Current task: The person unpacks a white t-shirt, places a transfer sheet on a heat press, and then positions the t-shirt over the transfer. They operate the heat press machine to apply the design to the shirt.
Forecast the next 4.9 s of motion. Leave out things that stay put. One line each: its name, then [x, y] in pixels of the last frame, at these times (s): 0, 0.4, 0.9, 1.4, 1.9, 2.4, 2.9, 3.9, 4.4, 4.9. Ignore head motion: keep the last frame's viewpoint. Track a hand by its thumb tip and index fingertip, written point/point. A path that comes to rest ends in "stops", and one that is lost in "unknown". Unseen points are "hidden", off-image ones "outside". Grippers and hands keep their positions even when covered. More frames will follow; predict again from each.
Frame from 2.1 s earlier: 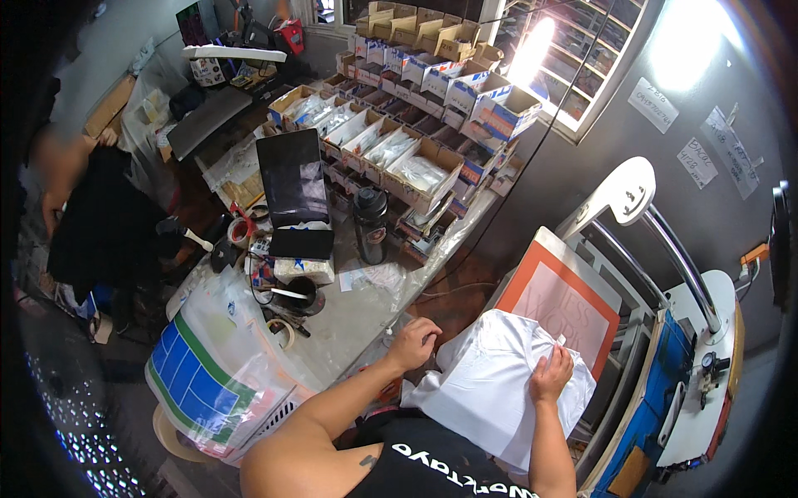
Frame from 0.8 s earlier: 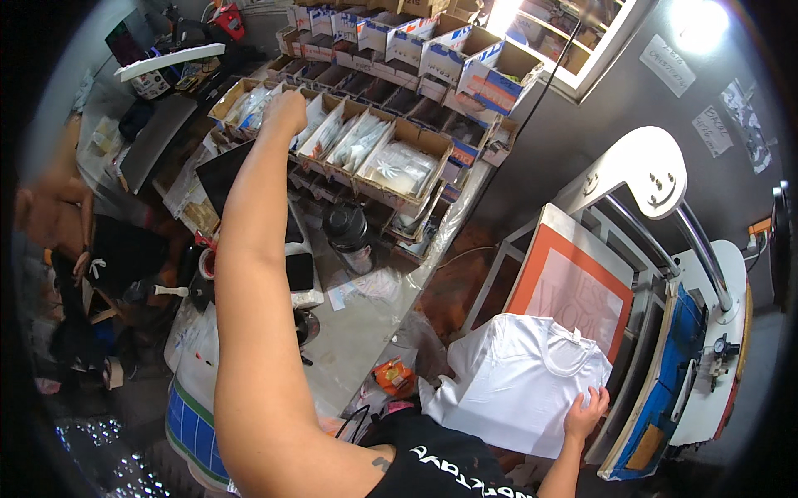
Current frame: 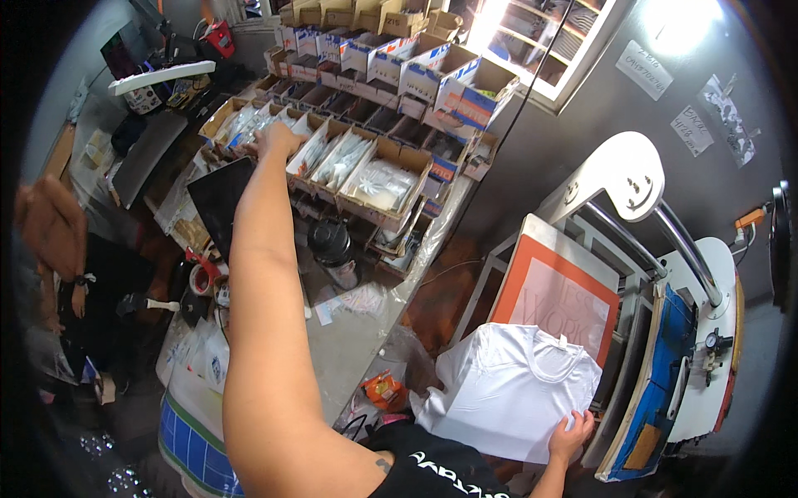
left hand: [296, 141]/[282, 135] [277, 132]/[272, 131] [268, 137]/[264, 128] [271, 139]/[284, 132] [277, 143]/[286, 138] [277, 143]/[278, 110] [266, 137]/[266, 121] [279, 147]/[290, 139] [267, 119]/[264, 116] [270, 137]/[270, 135]

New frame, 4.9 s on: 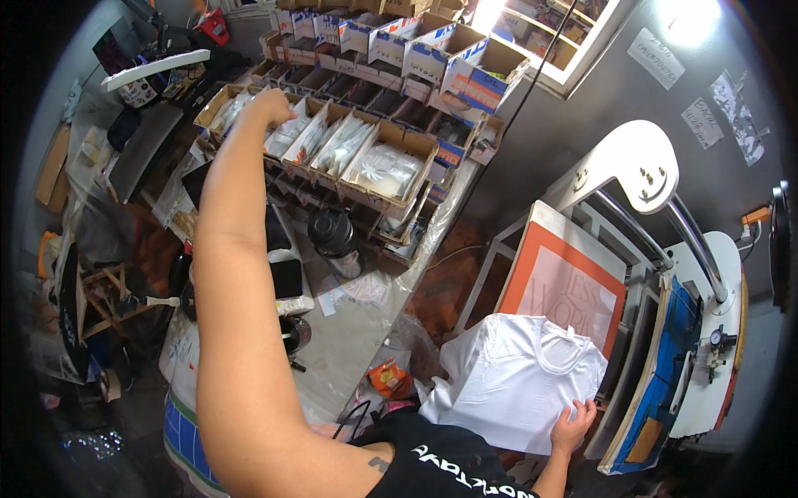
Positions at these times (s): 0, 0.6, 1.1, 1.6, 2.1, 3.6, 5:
white t-shirt: [517, 382] [518, 383] [528, 384] [536, 389] [535, 390] [528, 388] [527, 387]
small transfer label with heart logo: hidden hidden [366, 99] [545, 396] [568, 352] stops
left hand: [284, 122]/[284, 120] [287, 123]/[285, 116] [362, 111]/[367, 106] [527, 403]/[524, 396] [538, 353]/[538, 348] [552, 327]/[553, 321] [535, 358]/[538, 350]
right hand: [569, 411]/[576, 405] [569, 411]/[576, 405] [554, 396]/[558, 387] [541, 396]/[539, 392] [568, 360]/[574, 354] [575, 340]/[575, 339] [558, 374]/[562, 370]

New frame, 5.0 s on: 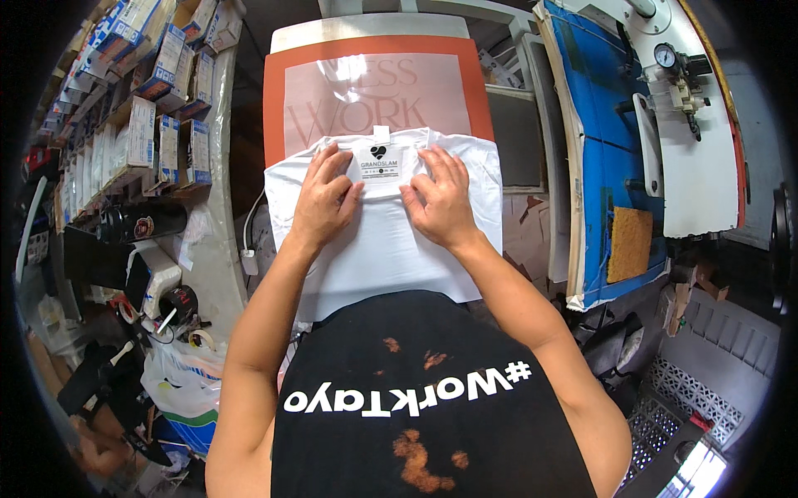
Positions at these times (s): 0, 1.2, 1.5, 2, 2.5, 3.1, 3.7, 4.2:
white t-shirt: [384, 224] [383, 225] [385, 228] [386, 225] [386, 229] [388, 227] [368, 323] [368, 323]
heat press head with blue plate and control box: [646, 139] [646, 139] [646, 139] [646, 139] [646, 139] [646, 139] [636, 136] [622, 129]
left hand: [358, 188]/[353, 177] [363, 196]/[376, 179] [367, 190]/[374, 180] [368, 189]/[373, 178] [373, 189]/[375, 179] [370, 175]/[376, 164] [248, 275]/[248, 269] [280, 326]/[281, 320]
right hand: [407, 191]/[415, 182] [406, 195]/[398, 175] [404, 189]/[400, 172] [406, 194]/[411, 182] [405, 191]/[405, 173] [415, 180]/[419, 165] [682, 211]/[682, 209] [648, 207]/[659, 214]

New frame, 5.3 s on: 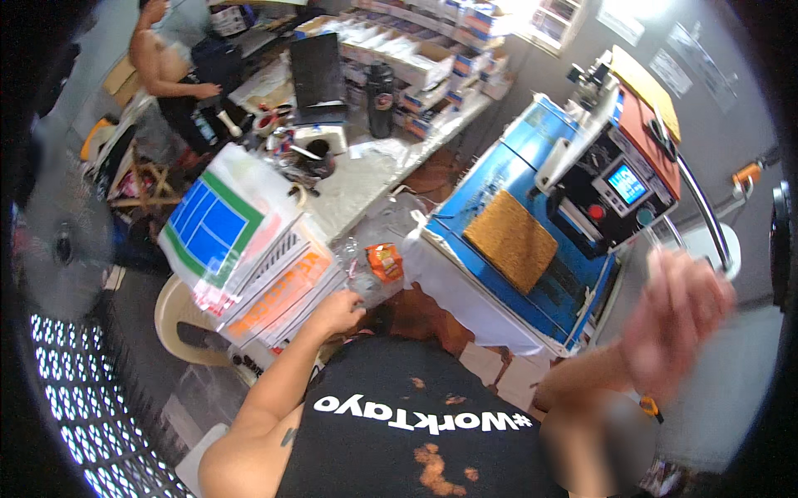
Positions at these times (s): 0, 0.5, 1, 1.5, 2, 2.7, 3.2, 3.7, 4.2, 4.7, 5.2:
left hand: [362, 311]/[359, 302] [335, 344]/[332, 343] [360, 340]/[355, 338] [329, 185]/[338, 188] [358, 169]/[364, 175] outside [440, 233]/[479, 226] [414, 217]/[469, 236] [395, 251]/[397, 255] [332, 282]/[338, 278] [354, 300]/[352, 293]

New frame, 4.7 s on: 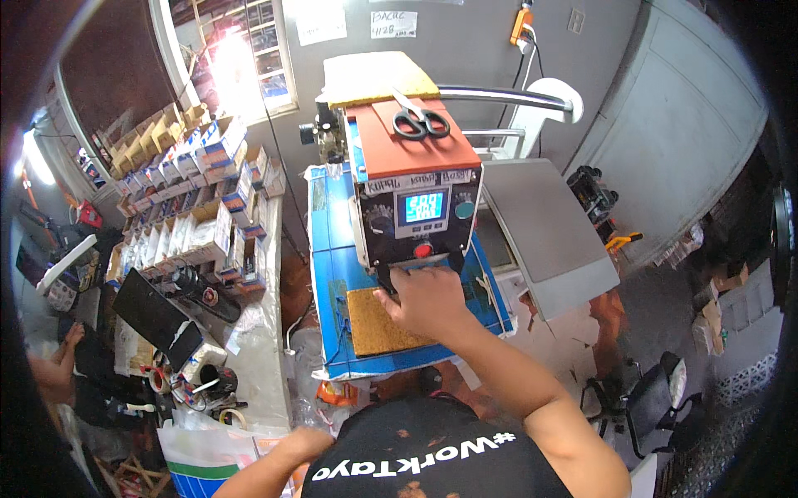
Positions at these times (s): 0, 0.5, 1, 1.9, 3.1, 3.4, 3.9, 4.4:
white t-shirt: [398, 381] [398, 381] [398, 381] [398, 381] [398, 381] [398, 381] [398, 381] [401, 313]
heat press head with blue plate and control box: [405, 230] [405, 230] [405, 230] [405, 230] [531, 196] [571, 202] [571, 204] [560, 178]
small red rubber pad: [409, 122] [409, 122] [417, 129] [401, 122] [399, 210] [399, 228] [590, 250] [590, 250]
left hand: [324, 453]/[324, 444] [350, 445]/[345, 440] [348, 437]/[344, 433] [348, 105]/[334, 94] [375, 243]/[372, 239] [388, 227]/[387, 219] [456, 236]/[462, 232] [313, 290]/[309, 284]
right hand: [380, 295]/[402, 284] [376, 291]/[397, 286] [426, 153]/[452, 109] [393, 299]/[414, 286] [561, 237]/[570, 238] [587, 228]/[593, 227] [596, 223]/[602, 225] [464, 250]/[464, 240]

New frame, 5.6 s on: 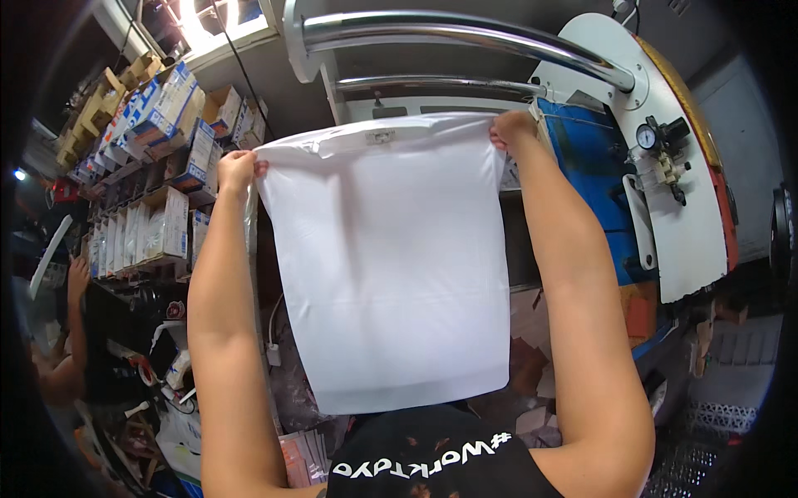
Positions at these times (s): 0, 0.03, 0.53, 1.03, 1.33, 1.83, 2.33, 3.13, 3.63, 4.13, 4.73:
white t-shirt: [393, 261] [397, 262] [397, 266] [406, 278] [405, 279] [393, 280] [388, 276] [401, 268] [387, 269] [402, 281] [398, 265]
left hand: [253, 151]/[254, 153] [261, 143]/[262, 145] [303, 229]/[304, 206] [349, 295]/[344, 261] [353, 293]/[346, 259] [281, 328]/[299, 328] [247, 337]/[262, 332] [284, 367]/[289, 364] [278, 367]/[285, 364] [274, 375]/[284, 370] [287, 307]/[321, 313]
right hand: [494, 118]/[494, 126] [498, 119]/[497, 126] [439, 249]/[450, 224] [396, 329]/[411, 290] [400, 325]/[416, 287] [475, 313]/[486, 293] [501, 327]/[491, 323] [536, 335]/[523, 326] [529, 323]/[518, 320] [536, 324]/[523, 319] [511, 268]/[479, 279]

